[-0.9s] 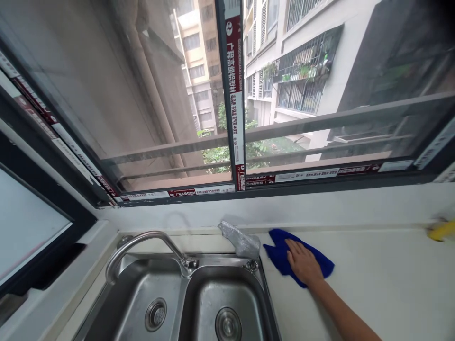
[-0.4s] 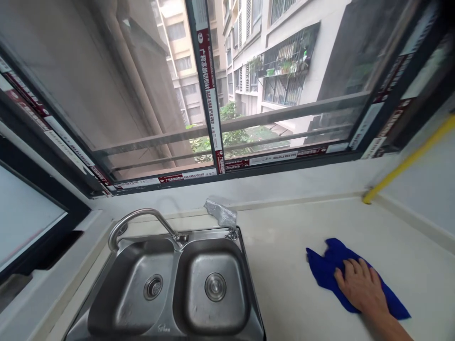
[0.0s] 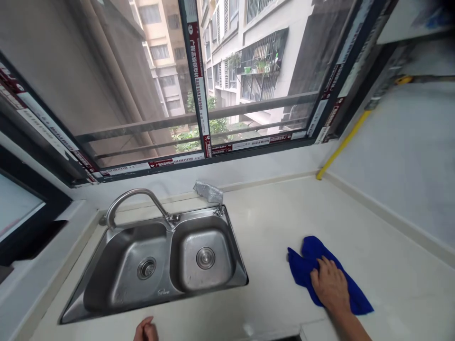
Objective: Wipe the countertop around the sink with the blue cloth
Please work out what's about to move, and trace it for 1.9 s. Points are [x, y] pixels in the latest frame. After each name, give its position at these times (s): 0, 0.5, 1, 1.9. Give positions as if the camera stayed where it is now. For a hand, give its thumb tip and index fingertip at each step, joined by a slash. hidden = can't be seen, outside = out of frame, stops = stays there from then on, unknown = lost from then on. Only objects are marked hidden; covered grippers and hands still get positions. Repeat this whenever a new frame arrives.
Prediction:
blue cloth: [326, 275] [292, 299] [227, 317] [290, 296]
right hand: [315, 273]/[318, 259] [281, 294]/[282, 276] [209, 321]/[212, 297] [277, 298]/[278, 281]

